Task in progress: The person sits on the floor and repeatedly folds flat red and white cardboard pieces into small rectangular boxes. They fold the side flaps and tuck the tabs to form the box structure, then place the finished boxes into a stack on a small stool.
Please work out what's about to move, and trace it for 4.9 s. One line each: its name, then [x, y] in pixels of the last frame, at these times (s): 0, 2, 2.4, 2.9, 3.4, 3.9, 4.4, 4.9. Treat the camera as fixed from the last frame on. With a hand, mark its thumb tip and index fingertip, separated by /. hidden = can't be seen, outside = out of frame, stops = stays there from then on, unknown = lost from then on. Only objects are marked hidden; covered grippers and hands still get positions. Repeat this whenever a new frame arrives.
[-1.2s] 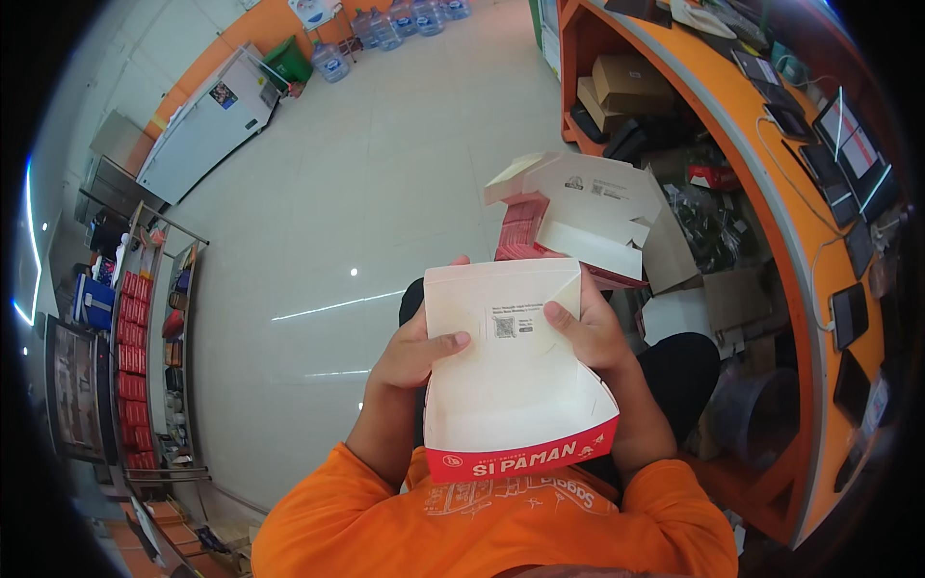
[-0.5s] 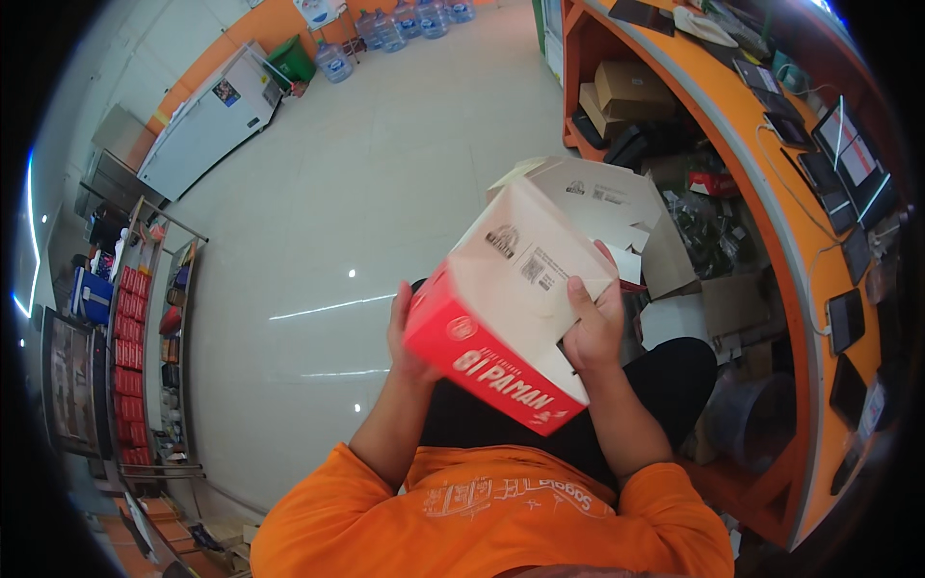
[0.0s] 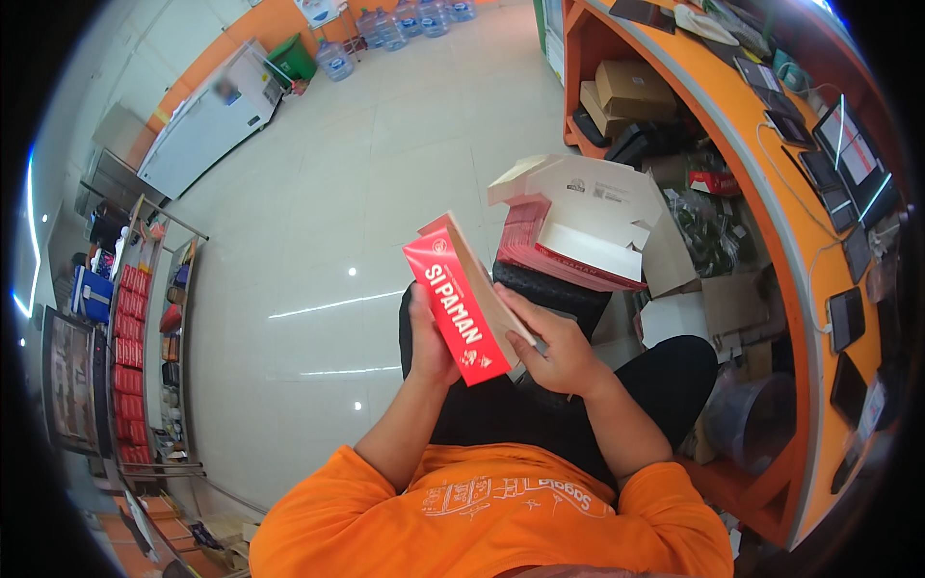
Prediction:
red and white cardboard box: [462, 301] [440, 288] [495, 265] [525, 275] [516, 260] [512, 281] [727, 198] [727, 198]
red and white cardboard box: [585, 217] [585, 217] [585, 217] [585, 217] [585, 217] [585, 217] [585, 217] [619, 230]
left hand: [421, 287]/[461, 274] [400, 282]/[439, 253] [408, 275]/[425, 261] [456, 302]/[441, 260] [446, 277]/[438, 244] [443, 286]/[450, 277] [485, 302]/[493, 294] [492, 309]/[496, 300]
right hand: [512, 340]/[505, 289] [492, 348]/[492, 290] [538, 300]/[557, 254] [603, 263]/[575, 247] [582, 275]/[574, 245] [580, 285]/[570, 267] [656, 257]/[663, 262] [608, 281]/[610, 274]

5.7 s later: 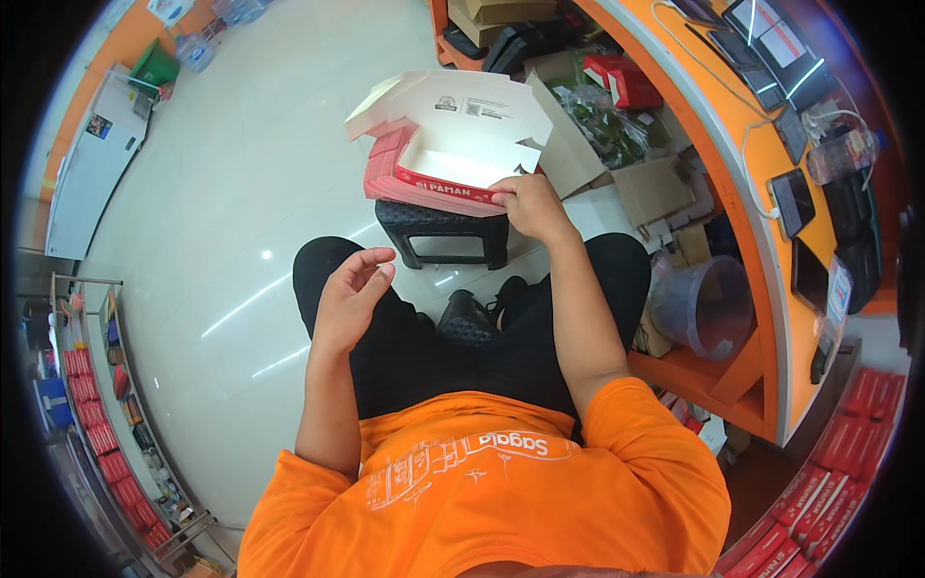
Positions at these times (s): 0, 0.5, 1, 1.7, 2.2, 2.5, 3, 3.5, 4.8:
red and white cardboard box: [462, 142] [452, 145] [434, 144] [297, 230] [318, 288] [315, 296] [316, 292] [310, 288] [242, 324]
left hand: [389, 267]/[393, 256] [410, 266]/[404, 246] [438, 225]/[426, 186] [285, 270]/[285, 233] [332, 290]/[313, 237] [362, 298]/[320, 246] [306, 312]/[282, 265] [323, 313]/[296, 277] [329, 263]/[335, 259]
right hand: [496, 198]/[492, 192] [489, 196]/[497, 194] [512, 171]/[512, 170] [431, 260]/[422, 253] [442, 232]/[443, 218] [444, 228]/[447, 218] [438, 255]/[432, 229] [419, 250]/[424, 245] [383, 281]/[378, 238]

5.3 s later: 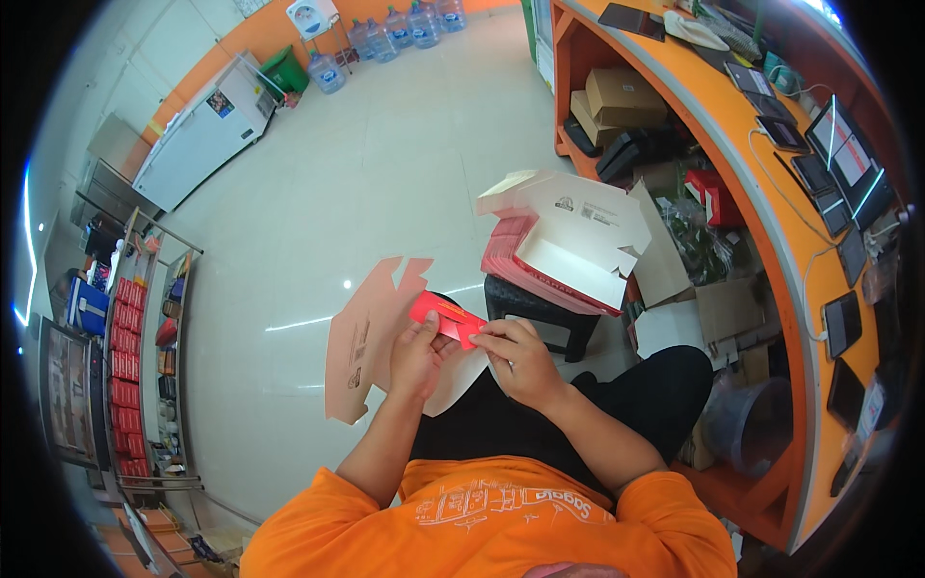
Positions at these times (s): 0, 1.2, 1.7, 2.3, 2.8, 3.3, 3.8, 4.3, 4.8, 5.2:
red and white cardboard box: [405, 341] [456, 355] [463, 366] [491, 322] [486, 333] [483, 343] [468, 327] [472, 312] [468, 336] [463, 332]
left hand: [427, 311]/[443, 313] [471, 378]/[473, 377] [478, 385]/[483, 376] [475, 376]/[469, 334] [474, 384]/[485, 354] [478, 383]/[484, 345] [374, 289]/[387, 282] [389, 298]/[399, 294] [406, 312]/[399, 299] [387, 296]/[402, 289]
right hand: [487, 349]/[475, 339] [497, 355]/[479, 338] [497, 383]/[483, 356] [515, 323]/[522, 311] [495, 349]/[503, 324] [492, 374]/[490, 329] [524, 375]/[516, 326] [527, 365]/[521, 318] [535, 387]/[521, 336] [538, 386]/[524, 332]

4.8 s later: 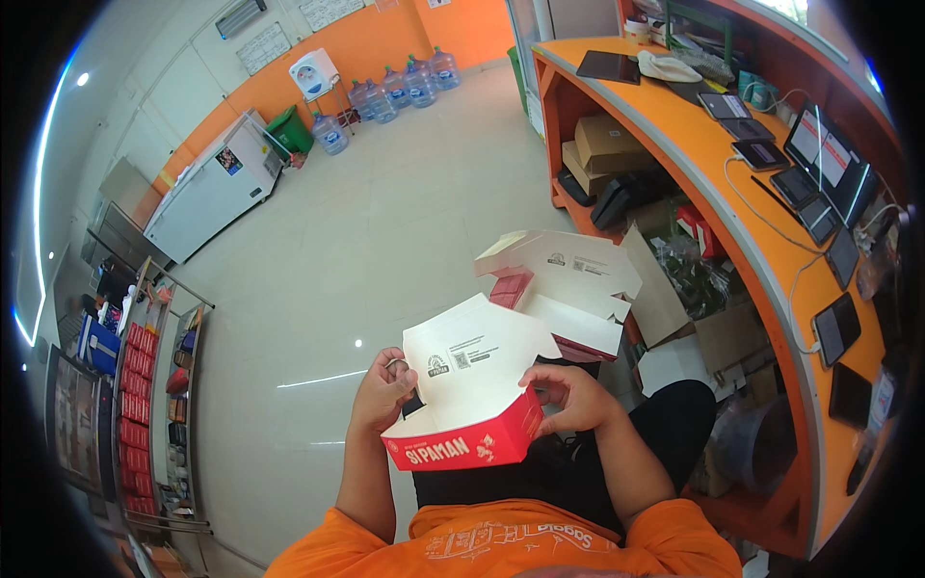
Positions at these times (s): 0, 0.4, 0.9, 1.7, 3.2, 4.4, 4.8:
red and white cardboard box: [470, 390] [464, 386] [467, 392] [488, 433] [452, 384] [448, 360] [438, 363]
left hand: [411, 370]/[406, 358] [394, 356]/[408, 349] [411, 359]/[421, 349] [442, 422]/[446, 373] [425, 381]/[451, 366] [400, 371]/[427, 351] [402, 374]/[428, 355]
right hand: [534, 433]/[518, 387] [536, 432]/[521, 383] [595, 366]/[554, 389] [520, 397]/[500, 379] [487, 416]/[487, 366] [479, 415]/[504, 390] [477, 422]/[477, 404]

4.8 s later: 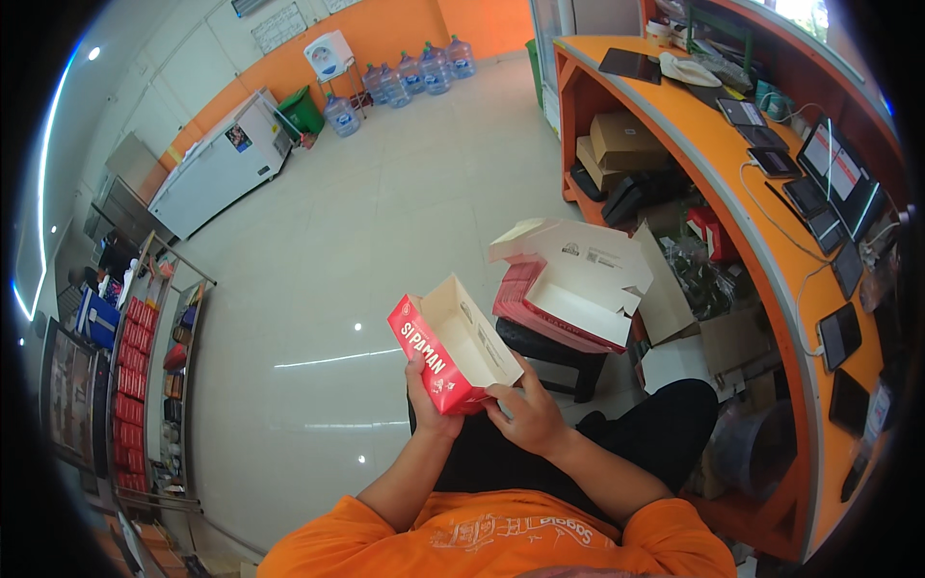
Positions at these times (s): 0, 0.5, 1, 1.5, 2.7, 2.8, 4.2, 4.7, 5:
red and white cardboard box: [451, 344] [456, 345] [458, 342] [465, 338] [518, 352] [517, 352] [501, 344] [522, 344] [673, 229]
left hand: [415, 354]/[440, 336] [415, 348]/[448, 329] [419, 348]/[454, 327] [435, 342]/[476, 329] [469, 398]/[450, 344] [463, 399]/[448, 348] [428, 348]/[440, 352] [461, 360]/[463, 342] [487, 373]/[489, 355]
right hand: [487, 406]/[490, 388] [500, 393]/[505, 350] [505, 387]/[501, 348] [492, 404]/[512, 343] [594, 320]/[568, 310] [593, 320]/[567, 310] [557, 349]/[560, 319] [570, 349]/[575, 319] [711, 283]/[700, 277]

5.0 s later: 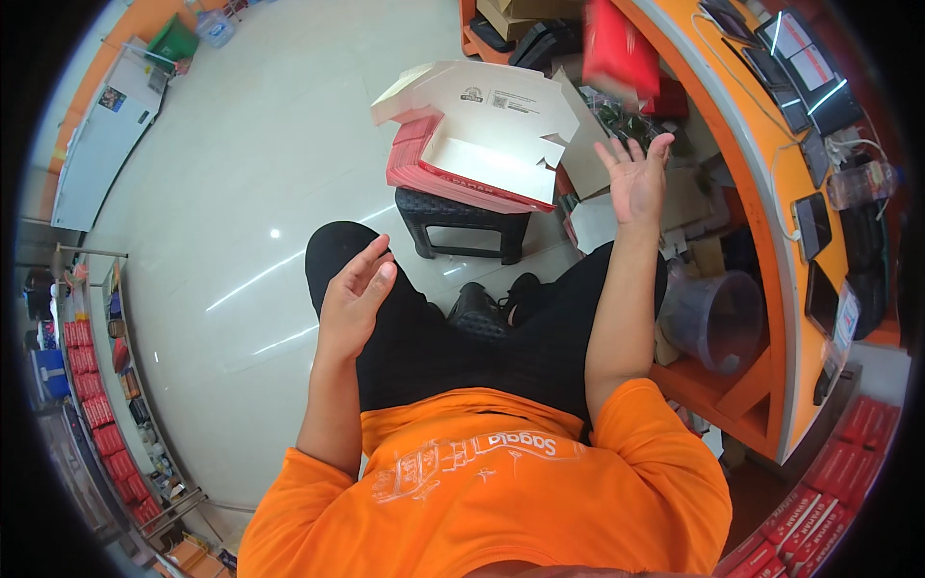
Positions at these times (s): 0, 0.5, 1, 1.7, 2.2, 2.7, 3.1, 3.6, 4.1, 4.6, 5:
red and white cardboard box: [484, 136] [491, 134] [492, 134] [463, 132] [376, 193] [395, 235] [409, 260] [369, 266] [327, 306] [317, 302] [325, 300]
left hand: [385, 263]/[386, 239] [408, 264]/[412, 247] [408, 270]/[413, 253] [407, 270]/[409, 251] [323, 245]/[298, 226] [318, 258]/[304, 235] [371, 292]/[350, 262] [394, 296]/[393, 296] [353, 257]/[362, 250] [339, 256]/[341, 244] [328, 257]/[353, 245]
right hand: [654, 133]/[637, 127] [523, 177]/[528, 175] [518, 193]/[516, 188] [499, 198]/[507, 197] [454, 247]/[452, 241] [451, 222]/[459, 201] [452, 244]/[448, 233] [435, 255]/[432, 242] [404, 298]/[399, 254] [411, 272]/[396, 257] [400, 299]/[392, 286]

